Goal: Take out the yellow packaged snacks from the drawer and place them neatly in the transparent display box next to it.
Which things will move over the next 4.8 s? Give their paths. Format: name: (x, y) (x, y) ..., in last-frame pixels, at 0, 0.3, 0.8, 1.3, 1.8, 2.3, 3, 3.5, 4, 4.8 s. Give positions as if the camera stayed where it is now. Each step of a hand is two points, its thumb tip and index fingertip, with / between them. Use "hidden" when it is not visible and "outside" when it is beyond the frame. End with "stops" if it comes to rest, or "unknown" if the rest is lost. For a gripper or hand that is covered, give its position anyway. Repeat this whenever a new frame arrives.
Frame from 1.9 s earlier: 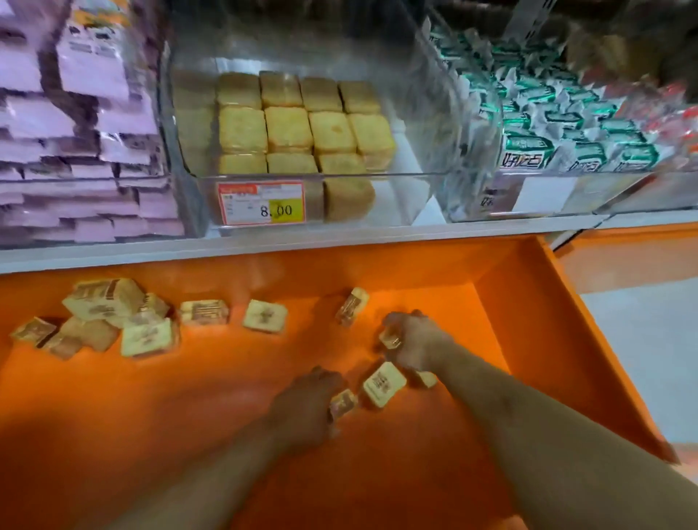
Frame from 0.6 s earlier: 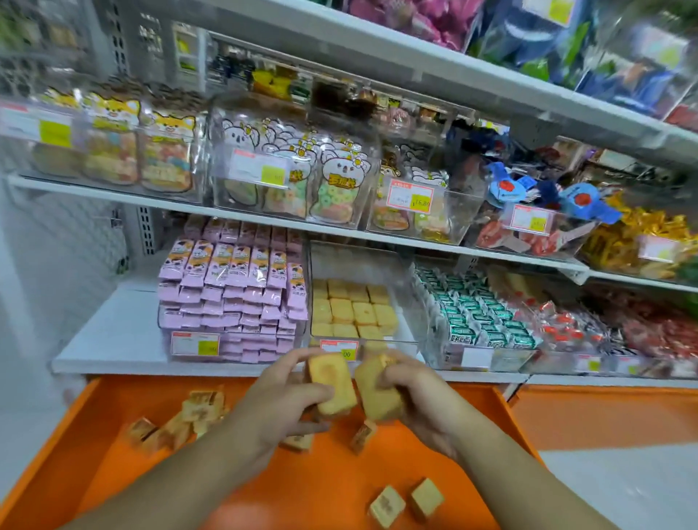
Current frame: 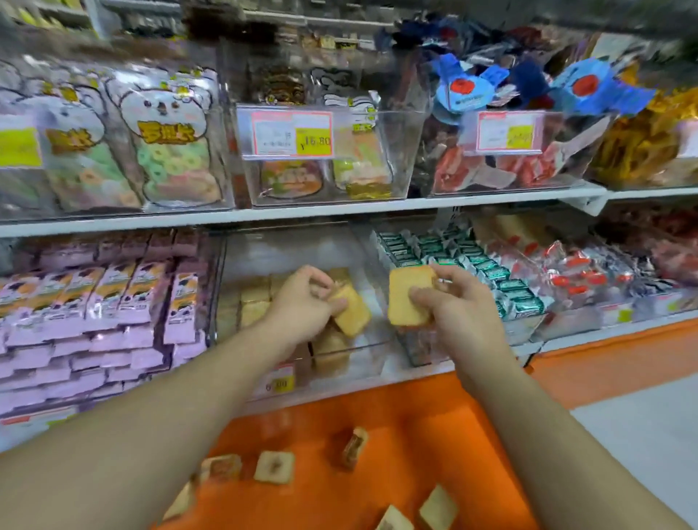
yellow wrapped square cake: (350, 310) (358, 328) (358, 340) stops
yellow wrapped square cake: (410, 296) (413, 297) (398, 303) (360, 290) (334, 278) (337, 269) stops
yellow wrapped square cake: (394, 520) (394, 520) (394, 520) (394, 520) (394, 520) (394, 520) (394, 520) (394, 520) (394, 526) (292, 457)
yellow wrapped square cake: (438, 508) (438, 508) (438, 508) (438, 508) (438, 508) (438, 508) (438, 508) (438, 508) (423, 503) (343, 453)
left hand: (347, 300)/(332, 286) (356, 319)/(352, 309) (357, 325)/(351, 308) (380, 328)/(366, 264) (353, 294)/(323, 258) (353, 281)/(324, 257) (381, 367)/(370, 329) (393, 526)/(384, 482) outside/(383, 491) (277, 458)/(304, 447)
right hand: (411, 292)/(421, 269) (413, 292)/(423, 272) (403, 297)/(410, 274) (385, 280)/(384, 262) (394, 306)/(384, 278) (387, 308)/(382, 277) (415, 368)/(409, 374) (430, 496)/(419, 467) (412, 528)/(416, 465) (342, 499)/(328, 413)

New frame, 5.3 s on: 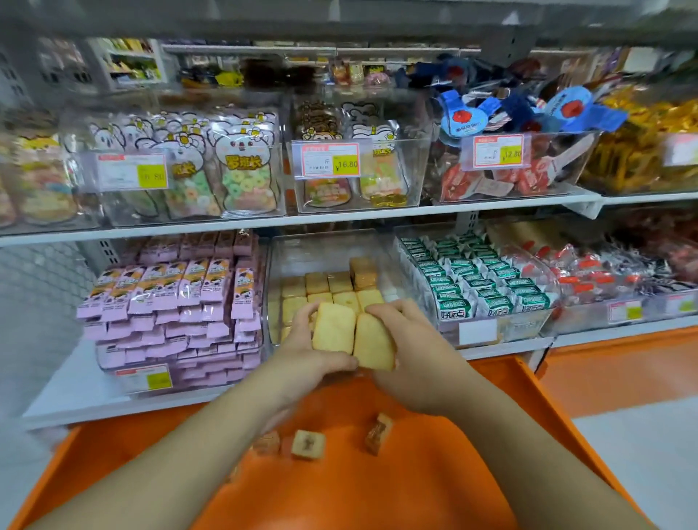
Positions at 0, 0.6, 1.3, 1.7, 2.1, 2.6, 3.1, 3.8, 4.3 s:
yellow wrapped square cake: (334, 329) (348, 294) (342, 299) (345, 283) (340, 273) stops
yellow wrapped square cake: (374, 341) (381, 291) (369, 294) (368, 292) (369, 294) (368, 292) (365, 294) (309, 300) (311, 297)
left hand: (362, 371)/(333, 305) (365, 310)/(336, 279) (351, 315)/(337, 280) (350, 294)/(341, 276) (343, 285)/(333, 268) (371, 314)/(361, 276) (346, 303)/(348, 282) (327, 343)/(331, 319) (323, 343)/(330, 316)
right hand: (369, 369)/(362, 308) (374, 310)/(372, 272) (386, 298)/(373, 286) (384, 298)/(372, 296) (386, 300)/(375, 299) (379, 302)/(371, 295) (378, 299)/(373, 294) (320, 306)/(306, 292) (308, 306)/(308, 288)

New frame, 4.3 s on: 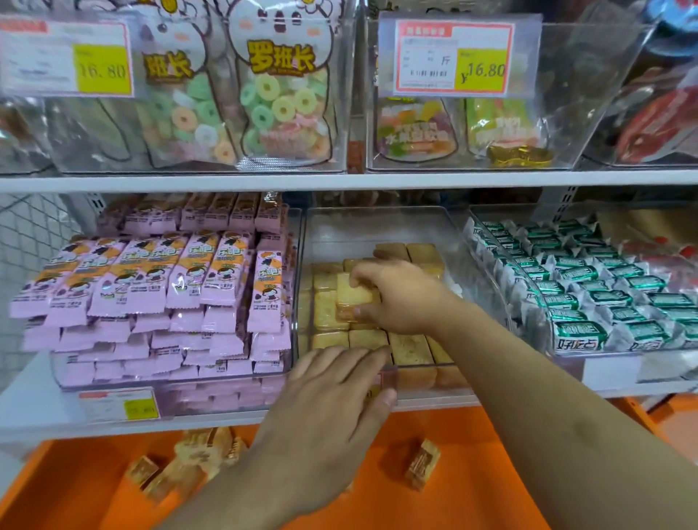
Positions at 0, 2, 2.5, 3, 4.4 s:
yellow wrapped square cake: (354, 295) (364, 261) stops
yellow wrapped square cake: (339, 471) (339, 471) (331, 488) (322, 506) (333, 428)
yellow wrapped square cake: hidden (224, 487) (224, 487) (227, 496) (261, 460)
right hand: (354, 310)/(353, 284) (327, 523)/(333, 480) (315, 507)/(314, 466) (329, 525)/(317, 479) (364, 422)/(328, 368)

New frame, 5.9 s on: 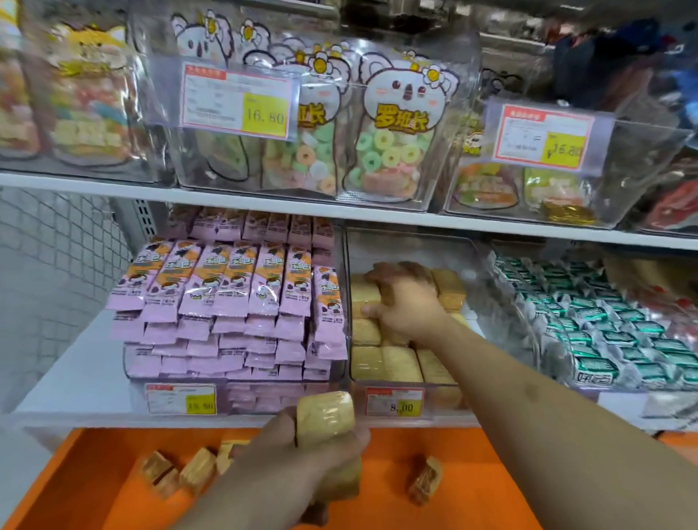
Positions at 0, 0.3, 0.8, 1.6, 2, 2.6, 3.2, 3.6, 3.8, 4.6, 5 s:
yellow wrapped square cake: (365, 295) (362, 277) stops
yellow wrapped square cake: (328, 440) (326, 437) (362, 419) (380, 321) (365, 314) stops
yellow wrapped square cake: (425, 479) (425, 479) (425, 479) (425, 479) (425, 479) (425, 479) (424, 485) (413, 493) (404, 504) (385, 517) (451, 529)
yellow wrapped square cake: (232, 454) (232, 454) (232, 454) (232, 454) (232, 454) (232, 454) (232, 454) (248, 479) (248, 506) outside outside
left hand: (379, 430)/(352, 412) (376, 436)/(342, 414) (361, 449)/(355, 416) (366, 380)/(370, 356) (358, 385)/(366, 361) (355, 456)/(361, 420) (280, 501)/(257, 451) (247, 498)/(248, 448) (243, 511)/(250, 480) outside/(310, 508) (366, 509)/(373, 493)
right hand: (360, 305)/(367, 274) (361, 292)/(371, 266) (411, 370)/(387, 326) (377, 345)/(391, 294) (364, 325)/(384, 299) (424, 435)/(428, 448) (417, 514)/(421, 456) (408, 519)/(405, 478) (401, 523)/(399, 491) outside/(387, 476) outside/(446, 462)

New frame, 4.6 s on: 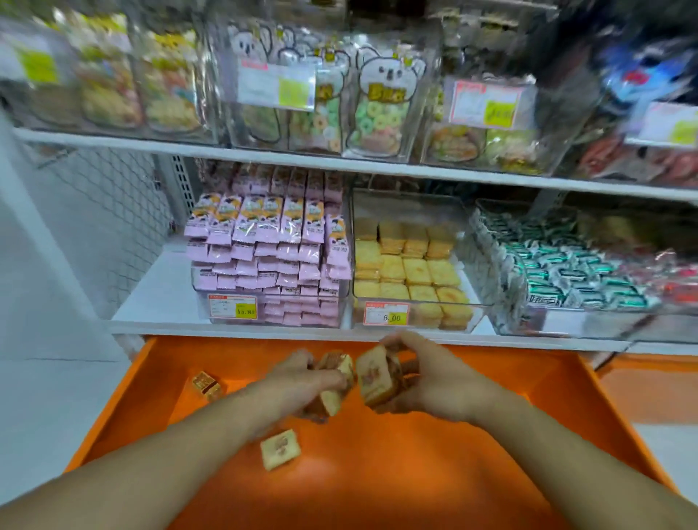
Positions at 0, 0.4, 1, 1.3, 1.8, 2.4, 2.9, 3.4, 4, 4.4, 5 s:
yellow wrapped square cake: (378, 376) (412, 349) (407, 329) (403, 340) (438, 277) (420, 265) (423, 256) stops
yellow wrapped square cake: (334, 384) (340, 353) (349, 314) (359, 332) (404, 267) (397, 261) stops
yellow wrapped square cake: (245, 380) (245, 380) (245, 380) (245, 380) (245, 380) (245, 380) (245, 380) (245, 380) (245, 380) (245, 380) (257, 408)
left hand: (346, 387)/(327, 376) (360, 330)/(366, 335) (381, 321)/(366, 312) (386, 344)/(384, 330) (405, 273)/(397, 279) (398, 318)/(387, 274) (393, 324)/(386, 281) (389, 323)/(384, 278) (359, 362)/(355, 314) (256, 414)/(245, 377) (260, 422)/(260, 388)
right hand: (390, 416)/(381, 354) (410, 395)/(413, 317) (386, 366)/(394, 291) (374, 374)/(380, 290) (404, 305)/(411, 244) (400, 280)/(402, 241) (399, 278)/(403, 262) (396, 270)/(396, 248) (396, 309)/(384, 283) (316, 453)/(305, 418) (291, 472)/(278, 436)

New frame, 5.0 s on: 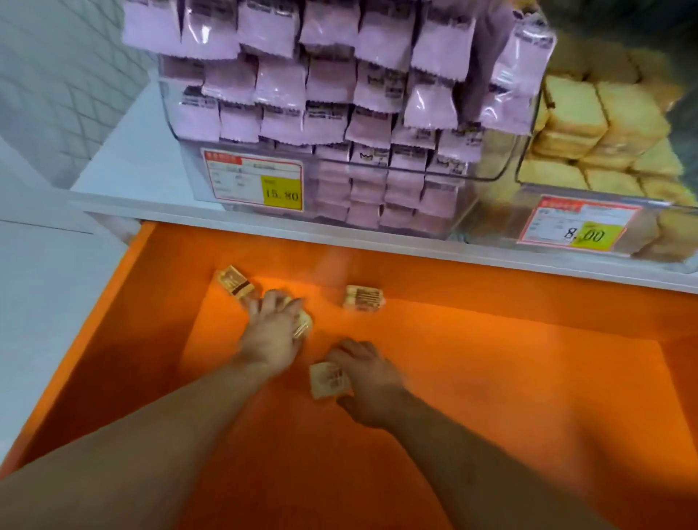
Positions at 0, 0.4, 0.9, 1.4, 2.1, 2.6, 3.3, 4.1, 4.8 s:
yellow wrapped square cake: (299, 323) (331, 339) (568, 362) (668, 286) outside outside outside outside outside
yellow wrapped square cake: (329, 379) (395, 368) (658, 323) outside outside outside outside outside (535, 157)
left hand: (303, 339)/(303, 298) (346, 363)/(338, 320) (560, 306)/(594, 308) outside/(661, 257) outside outside outside outside (576, 296)/(669, 139)
right hand: (340, 404)/(325, 360) (393, 396)/(394, 355) (696, 363)/(642, 293) outside outside outside outside outside (554, 140)/(568, 113)

